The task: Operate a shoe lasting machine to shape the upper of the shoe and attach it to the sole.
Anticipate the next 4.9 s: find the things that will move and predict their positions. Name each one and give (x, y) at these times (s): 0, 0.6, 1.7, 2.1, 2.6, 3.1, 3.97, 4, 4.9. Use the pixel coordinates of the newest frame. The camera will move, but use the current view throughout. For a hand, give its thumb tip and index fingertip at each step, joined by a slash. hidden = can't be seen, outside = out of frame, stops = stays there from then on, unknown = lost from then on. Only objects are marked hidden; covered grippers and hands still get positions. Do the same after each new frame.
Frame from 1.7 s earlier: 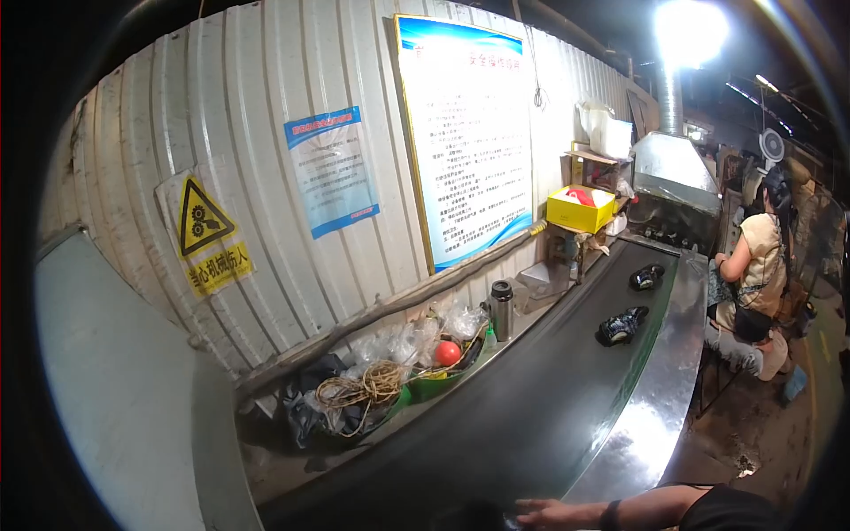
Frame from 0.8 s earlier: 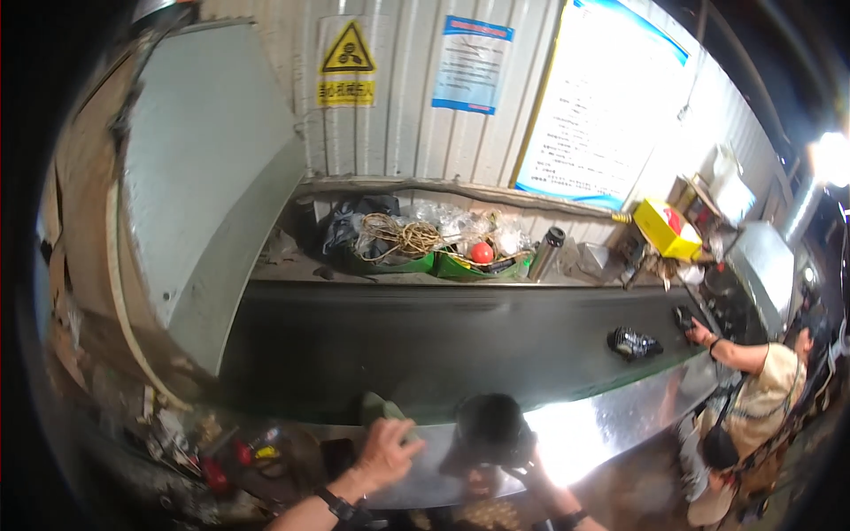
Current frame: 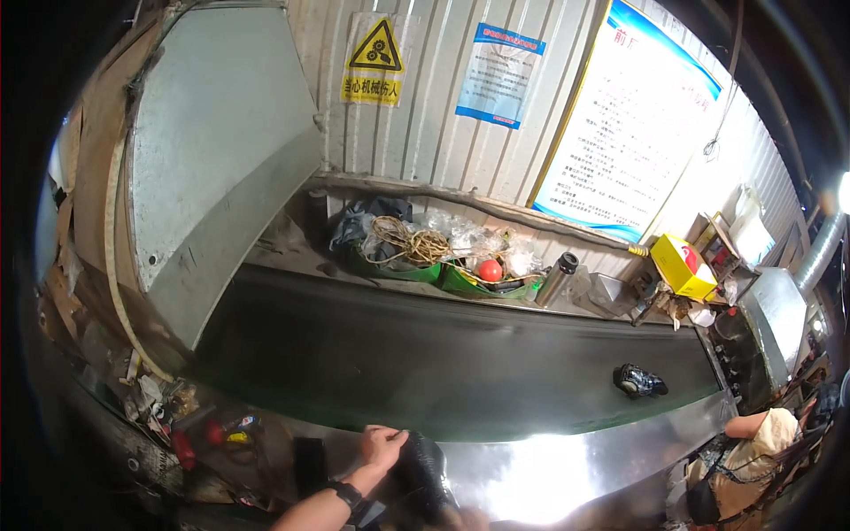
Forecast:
black leather shoe upper: (425, 474) (427, 496) hidden hidden hidden hidden hidden hidden hidden
left hand: (403, 432)/(395, 431) (431, 465)/(404, 451) unknown

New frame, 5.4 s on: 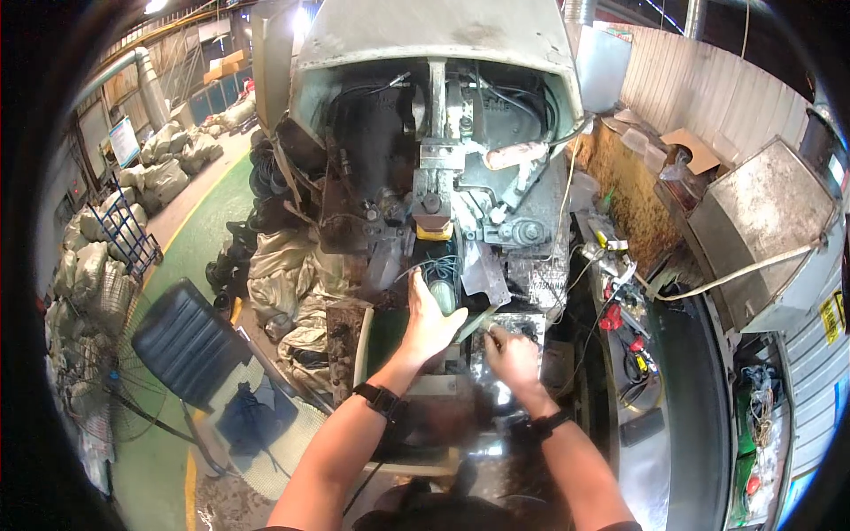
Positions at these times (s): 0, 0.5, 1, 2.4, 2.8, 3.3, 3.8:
black leather shoe upper: (438, 272) (438, 275) (438, 276) (435, 281) (440, 274) (428, 313) (591, 429)
green shoe last: (442, 296) (442, 297) (442, 298) (436, 307) (440, 300) (438, 353) (618, 469)
left hand: (463, 311)/(414, 267) (463, 309)/(416, 266) (459, 309)/(418, 269) (416, 291)/(413, 277) (411, 300)/(410, 282) (404, 256)/(435, 270) (594, 385)/(604, 400)
right hand: (489, 337)/(491, 335) (489, 338)/(492, 337) (488, 338)/(492, 339) (416, 336)/(472, 280) (421, 326)/(476, 275) (439, 391)/(484, 327) (619, 494)/(655, 462)

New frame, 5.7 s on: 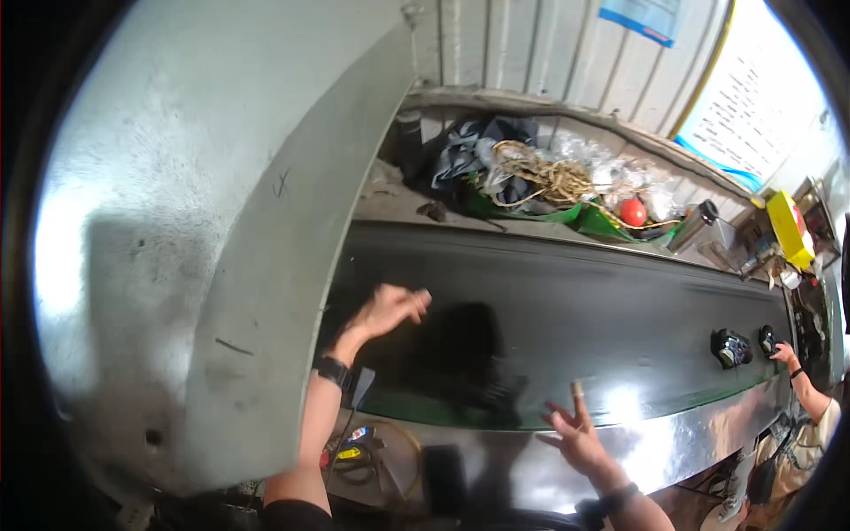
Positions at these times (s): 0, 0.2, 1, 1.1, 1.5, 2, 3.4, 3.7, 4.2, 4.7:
black leather shoe upper: (471, 358) (529, 373) (621, 412) (626, 416) (641, 455) (562, 460) outside outside outside outside
green shoe last: hidden hidden (491, 366) (527, 409) (566, 460) hidden outside outside outside outside
left hand: (422, 305)/(413, 307) (321, 474)/(300, 458) (482, 416)/(508, 400) (536, 461)/(561, 451) (599, 513)/(595, 506) (564, 416)/(550, 412) unknown
right hand: (562, 416)/(579, 388) (567, 407)/(581, 389) (658, 438)/(649, 425) (660, 449)/(652, 433) (681, 481)/(680, 460) (572, 520)/(615, 488) outside unknown

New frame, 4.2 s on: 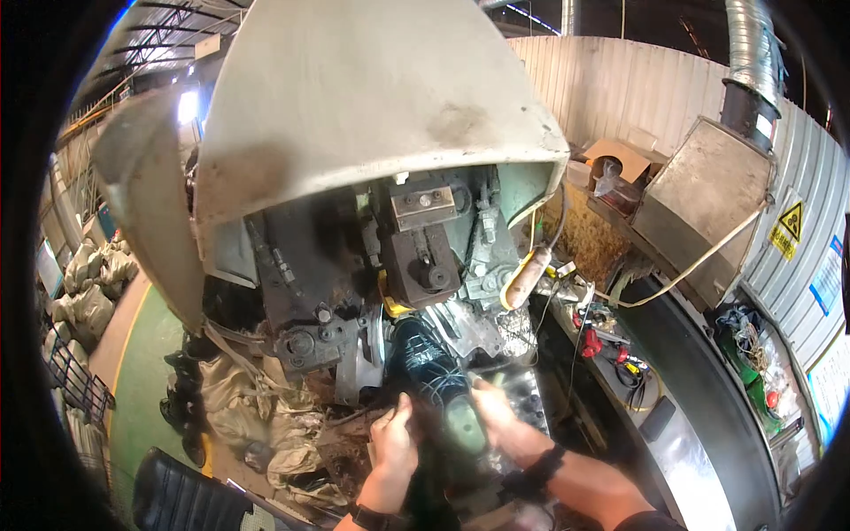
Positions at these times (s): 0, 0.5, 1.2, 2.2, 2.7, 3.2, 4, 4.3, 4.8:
black leather shoe upper: (430, 372) (433, 395) (432, 401) (420, 385) (411, 368) (388, 382) (368, 384) stops
green shoe last: (464, 425) (465, 447) (467, 454) (454, 446) (445, 433) (403, 417) (386, 415) stops
left hand: (402, 396)/(415, 402) (399, 406)/(416, 401) (400, 411)/(418, 403) (323, 503)/(318, 497) (466, 423)/(407, 391) (456, 421)/(404, 388) (449, 418)/(402, 385) (457, 420)/(404, 385) unknown
right hand: (463, 390)/(457, 372) (458, 386)/(458, 379) (460, 391)/(457, 383) (540, 408)/(554, 395) (496, 420)/(488, 398) (493, 425)/(494, 424) stops

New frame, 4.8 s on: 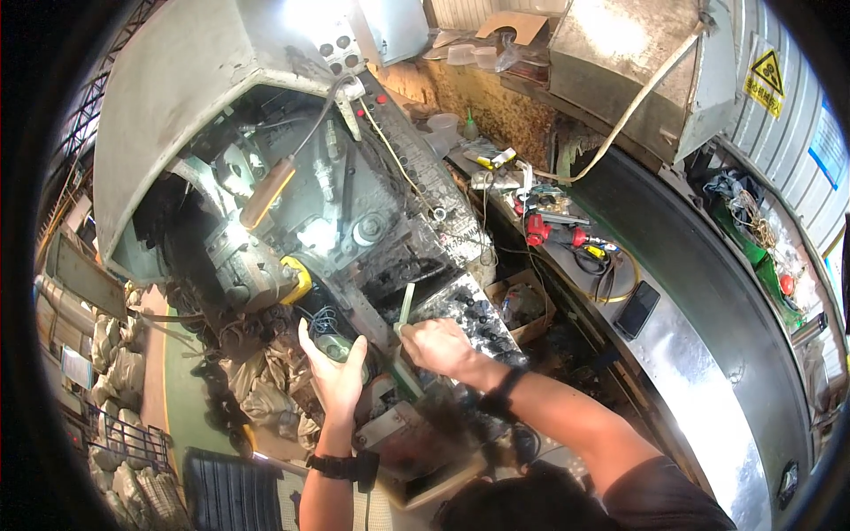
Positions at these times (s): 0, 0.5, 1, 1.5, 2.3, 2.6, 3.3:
black leather shoe upper: (322, 320) (325, 319) (344, 313) (368, 298) (470, 385) (507, 380) (754, 452)
green shoe last: (335, 348) (337, 346) (355, 338) (389, 330) (523, 421) (572, 448) hidden
right hand: (407, 339)/(412, 337) (409, 337)/(414, 337) (412, 335)/(417, 334) (355, 371)/(367, 293) (482, 472)/(466, 459) (544, 483)/(586, 449) (760, 449)/(758, 449)

